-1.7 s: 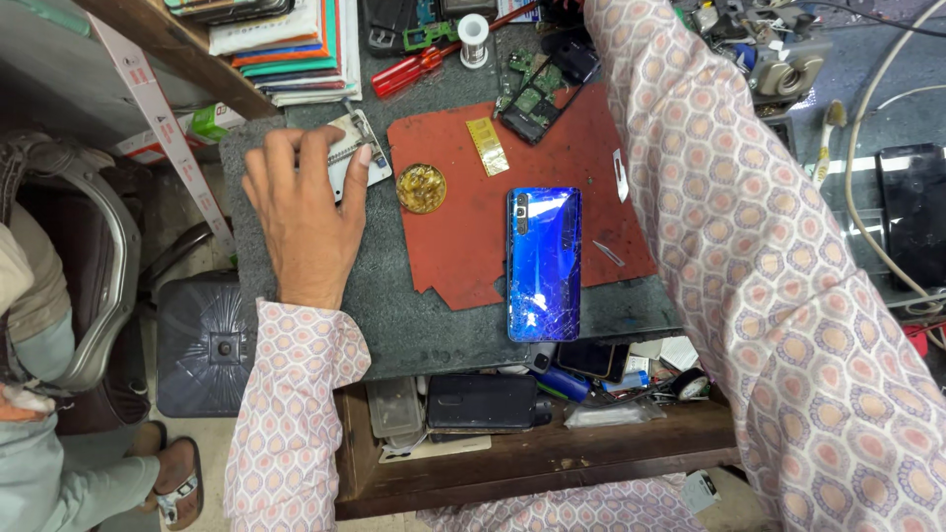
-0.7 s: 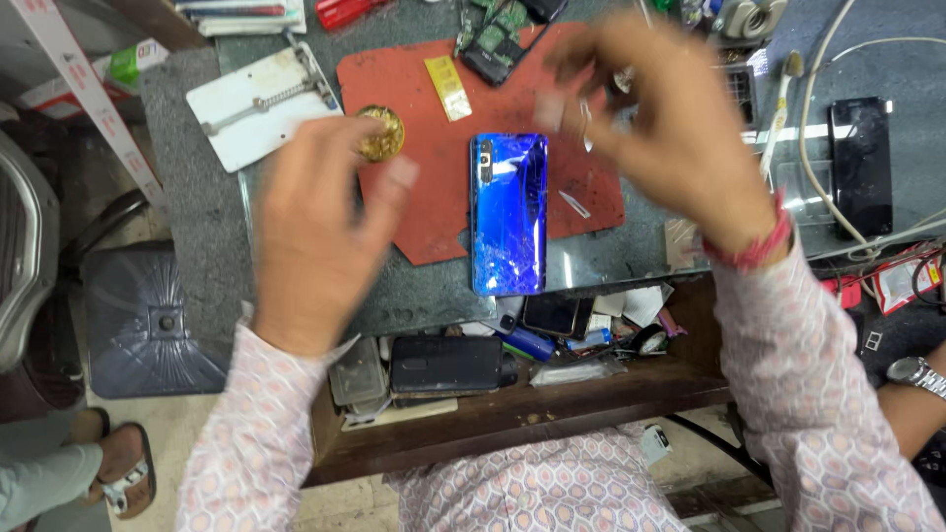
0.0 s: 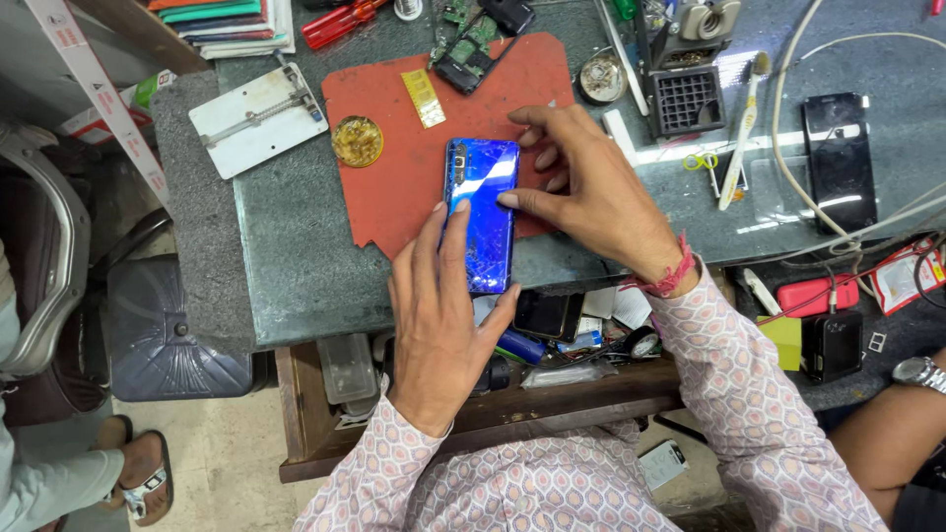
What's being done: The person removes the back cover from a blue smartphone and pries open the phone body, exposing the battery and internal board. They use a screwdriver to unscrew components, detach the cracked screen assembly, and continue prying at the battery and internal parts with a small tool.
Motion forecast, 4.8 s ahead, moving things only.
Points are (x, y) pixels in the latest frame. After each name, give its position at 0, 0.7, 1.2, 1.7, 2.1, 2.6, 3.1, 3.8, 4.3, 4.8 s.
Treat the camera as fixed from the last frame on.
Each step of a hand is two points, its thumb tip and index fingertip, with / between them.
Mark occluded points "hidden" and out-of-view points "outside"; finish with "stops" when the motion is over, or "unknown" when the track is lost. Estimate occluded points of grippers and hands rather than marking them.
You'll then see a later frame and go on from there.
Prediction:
blue smartphone body: (480, 216) (457, 218) stops
phone back cover, blue outside and grey inside: (480, 216) (426, 197) (326, 254) (300, 251) (326, 239) (312, 252) (392, 224) (382, 232) (380, 219) (385, 184)
black phone case: hidden hidden hidden (459, 72) (376, 262) (373, 250) (373, 250) (374, 238) (377, 223) (383, 187)
round tin of yellow flux: (356, 142) (356, 142) (356, 142) (356, 142) (356, 142) (356, 142) (356, 142) (356, 142) (347, 114) (521, 92)
left hand: (513, 292)/(455, 206) (417, 264)/(410, 212) (310, 290)/(288, 262) (283, 289)/(256, 236) (301, 274)/(273, 222) (306, 234)/(261, 171) (392, 241)/(344, 175) (414, 323)/(367, 255) (408, 307)/(372, 245) (410, 273)/(381, 223)

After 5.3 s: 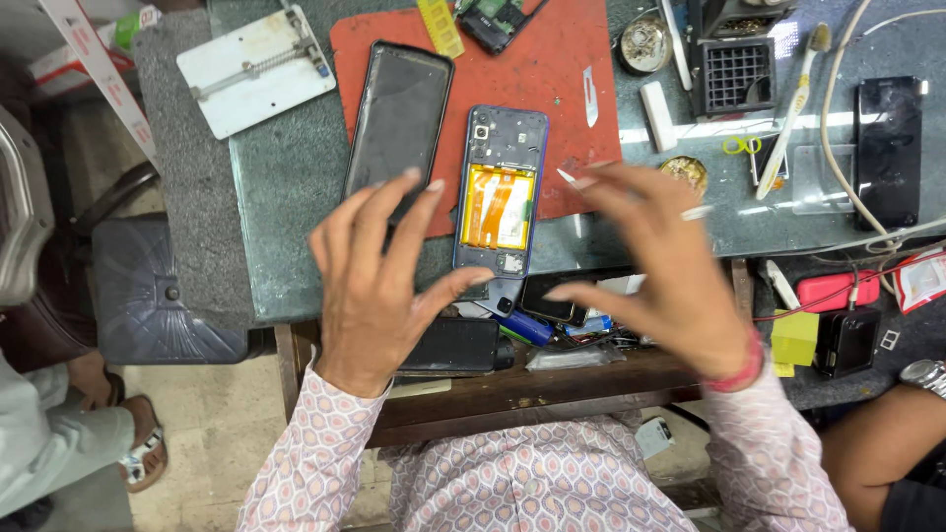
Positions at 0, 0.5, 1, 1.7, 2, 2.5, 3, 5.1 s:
blue smartphone body: (500, 194) (504, 189) (512, 157) (499, 166) stops
left hand: (491, 276)/(433, 185) (523, 277)/(455, 205) (487, 249)/(449, 156) (376, 200)/(320, 160) (368, 298)/(372, 290) (613, 368)/(617, 319) (520, 360)/(529, 334) (513, 262)/(510, 215)
right hand: (558, 291)/(593, 185) (554, 150)/(552, 86) (579, 148)/(590, 96) (644, 176)/(647, 155) (539, 350)/(559, 315) (519, 367)/(451, 339) outside (894, 183)/outside

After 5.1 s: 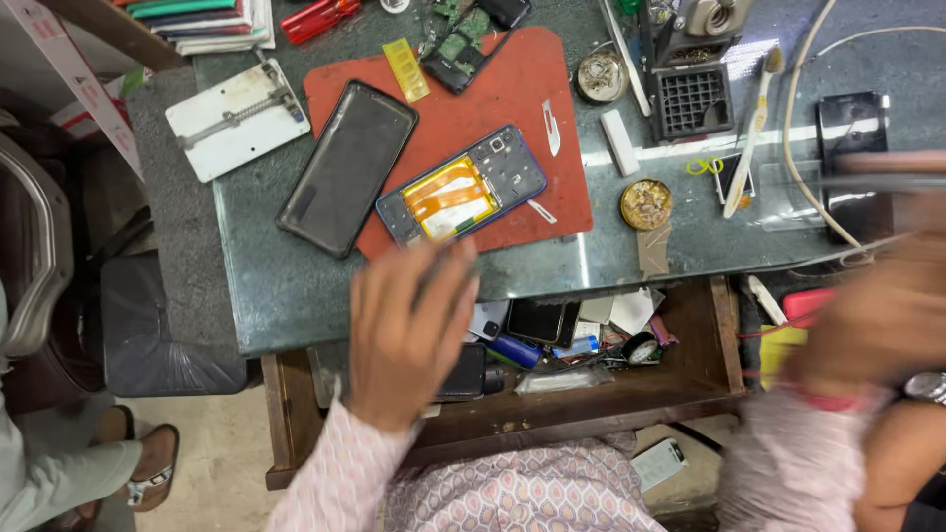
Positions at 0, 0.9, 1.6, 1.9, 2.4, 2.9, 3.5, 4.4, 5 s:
blue smartphone body: (461, 189) (455, 189) (433, 188) (438, 187) (438, 190) (437, 192) (438, 190) (424, 204) (424, 204)
precision screwdriver with pink cap: (879, 180) (533, 178) (496, 189) (499, 196) (486, 190) (493, 193) (522, 178) (499, 151) (461, 144)
left hand: (473, 295)/(464, 251) (470, 240)/(428, 163) (478, 238)/(455, 181) (490, 226)/(480, 190) (491, 231)/(479, 198) (491, 230)/(479, 197) (489, 224)/(475, 199) (323, 203)/(312, 181) (371, 208)/(374, 170)
right hand: (836, 207)/(924, 172) (541, 181)/(549, 134) (512, 202)/(494, 152) (508, 189)/(487, 144) (503, 193)/(475, 152) (508, 190)/(476, 141) (511, 187)/(537, 122) (491, 160)/(500, 108) (451, 177)/(440, 124)

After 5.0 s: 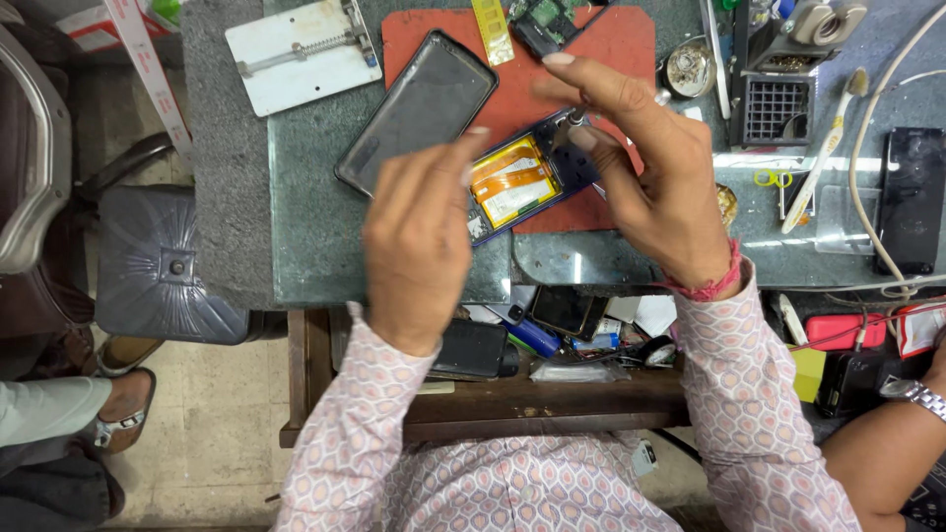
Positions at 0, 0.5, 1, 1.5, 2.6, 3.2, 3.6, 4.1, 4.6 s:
blue smartphone body: (517, 177) (536, 171) (540, 169) (535, 174) (543, 169) (535, 174) (533, 176) (534, 174) (544, 167)
precision screwdriver with pink cap: (576, 118) (574, 119) (571, 123) (573, 126) (615, 127) (589, 133) (579, 124) (587, 123) (654, 118)
left hand: (458, 172)/(471, 133) (530, 173)/(546, 113) (537, 176)/(547, 117) (538, 177)/(548, 122) (556, 180)/(549, 150) (554, 181)/(549, 149) (555, 184)/(546, 150) (553, 184)/(546, 147) (560, 185)/(563, 150)
right hand: (552, 152)/(565, 93) (579, 138)/(569, 79) (585, 135)/(574, 70) (577, 136)/(576, 84) (607, 139)/(625, 89) (593, 148)/(591, 101) (585, 140)/(573, 82) (586, 126)/(594, 64) (646, 118)/(676, 62)

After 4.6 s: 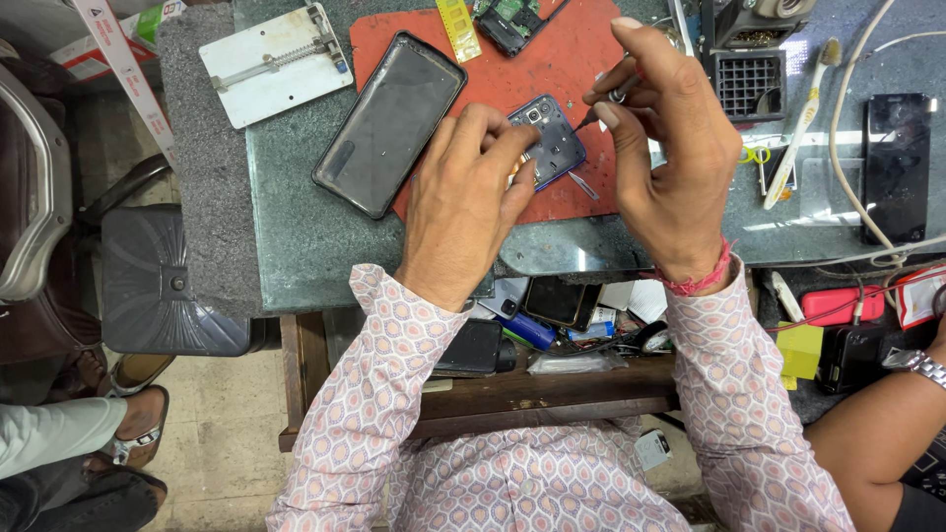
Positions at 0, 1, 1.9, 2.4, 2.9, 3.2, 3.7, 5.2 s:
blue smartphone body: (513, 155) (505, 156) (507, 156) (505, 156) (509, 165) (515, 179) (521, 179) (517, 187)
precision screwdriver with pink cap: (613, 98) (602, 110) (608, 107) (654, 84) (642, 95) (635, 105) (627, 104) (620, 104)
left hand: (532, 172)/(532, 137) (552, 188)/(550, 135) (554, 186)/(553, 134) (560, 183)/(556, 132) (553, 208)/(531, 115) (544, 226)/(547, 132) (549, 224)/(544, 99) outside
right hand: (607, 99)/(626, 39) (591, 104)/(588, 59) (601, 101)/(603, 50) (638, 90)/(695, 22) (639, 98)/(687, 34) (639, 110)/(666, 48) (622, 110)/(653, 42) (633, 114)/(622, 50)

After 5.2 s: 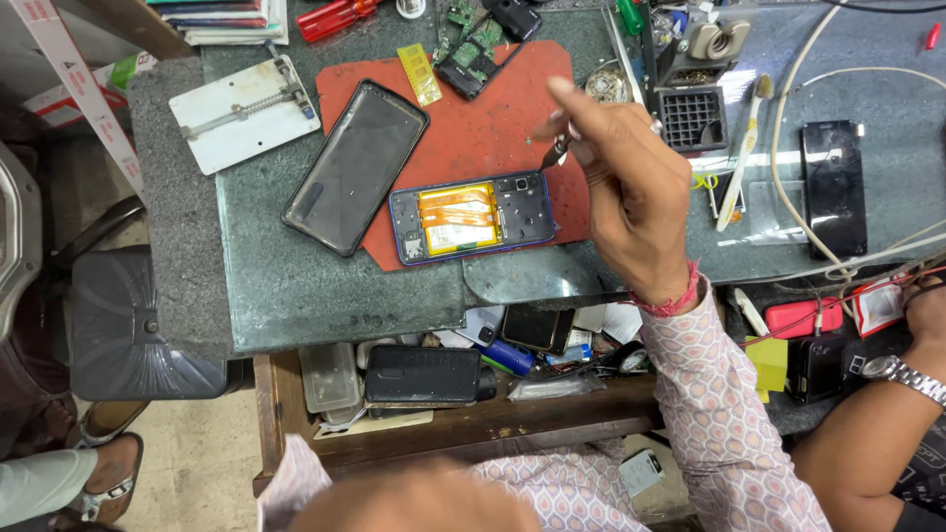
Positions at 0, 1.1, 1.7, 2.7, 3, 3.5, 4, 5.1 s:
precision screwdriver with pink cap: (562, 145) (646, 134) (657, 126) (647, 129) (803, 135) (685, 148) (620, 134) (628, 150)
left hand: outside (545, 162)/(540, 153) (543, 174)/(548, 154) (550, 174)/(549, 153) (556, 165)/(549, 146) (536, 177)/(530, 160) (541, 182)/(537, 161) (459, 271)/(446, 174)
right hand: (576, 152)/(556, 98) (628, 137)/(688, 85) (642, 127)/(711, 83) (633, 132)/(698, 83) (784, 122)/(882, 112) (668, 142)/(755, 118) (641, 112)/(672, 52) (625, 154)/(699, 102)

